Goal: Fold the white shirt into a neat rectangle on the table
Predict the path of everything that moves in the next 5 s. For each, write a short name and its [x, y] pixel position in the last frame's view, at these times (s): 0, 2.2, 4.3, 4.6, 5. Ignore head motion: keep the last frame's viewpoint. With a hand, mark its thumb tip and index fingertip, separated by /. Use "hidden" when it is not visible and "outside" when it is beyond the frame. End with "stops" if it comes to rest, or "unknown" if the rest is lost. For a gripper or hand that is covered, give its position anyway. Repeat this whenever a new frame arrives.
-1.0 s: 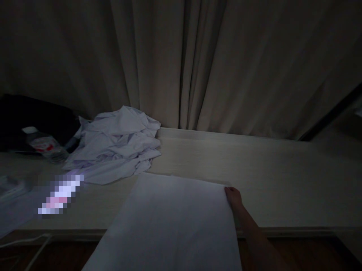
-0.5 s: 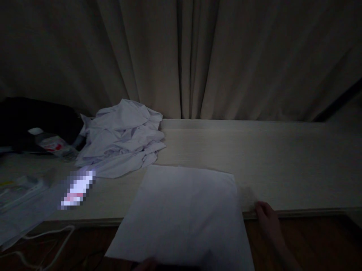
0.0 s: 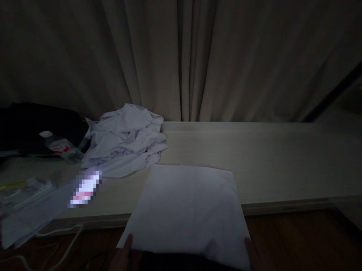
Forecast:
right hand: [244, 262]/[243, 246] [243, 199]/[244, 196] unknown

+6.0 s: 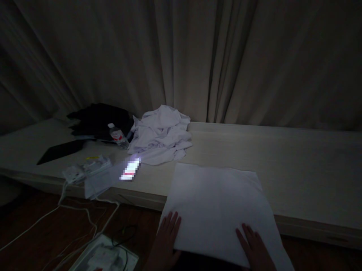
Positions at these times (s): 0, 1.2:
right hand: [252, 260]/[239, 231] [260, 259]/[255, 232]

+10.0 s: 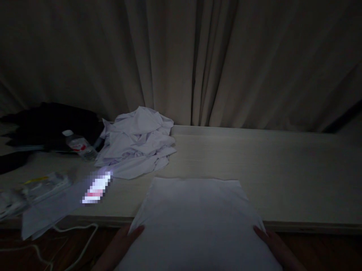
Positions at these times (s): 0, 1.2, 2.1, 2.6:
right hand: [255, 226]/[253, 233] [196, 199]/[196, 194] [145, 198]/[153, 181] [212, 196]/[217, 184]

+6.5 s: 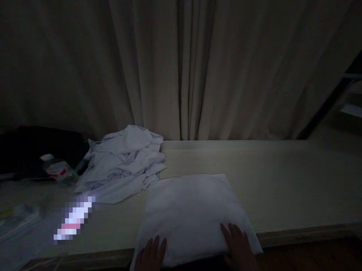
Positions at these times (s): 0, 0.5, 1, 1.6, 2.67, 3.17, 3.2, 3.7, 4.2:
folded white shirt: [192, 218] [193, 213] [193, 208] [197, 203] [191, 207] [191, 224] [191, 226] [192, 226] [191, 213]
left hand: [149, 261]/[165, 240] [140, 258]/[155, 239] [145, 209]/[150, 203] [139, 168]/[138, 166] unknown
right hand: [232, 254]/[222, 227] [241, 246]/[230, 233] [245, 204]/[237, 197] [249, 160]/[248, 160] [246, 223]/[249, 230] [262, 243]/[259, 246] [263, 246]/[261, 249] [251, 222]/[251, 217] [217, 195]/[219, 186]

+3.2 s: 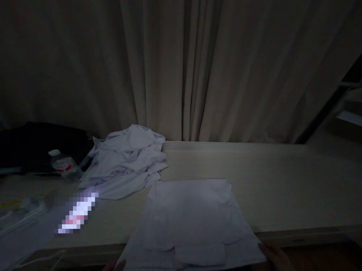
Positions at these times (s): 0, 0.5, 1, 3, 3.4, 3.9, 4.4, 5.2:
folded white shirt: [191, 224] [192, 223] [191, 211] [189, 237] [187, 231] [189, 230] [188, 235] [186, 234]
right hand: [260, 243]/[258, 246] [249, 220]/[249, 216] [216, 195]/[219, 186] [237, 233]/[239, 223] [214, 206]/[219, 195] [216, 208]/[221, 196] [215, 221]/[218, 205] [203, 228]/[203, 208]

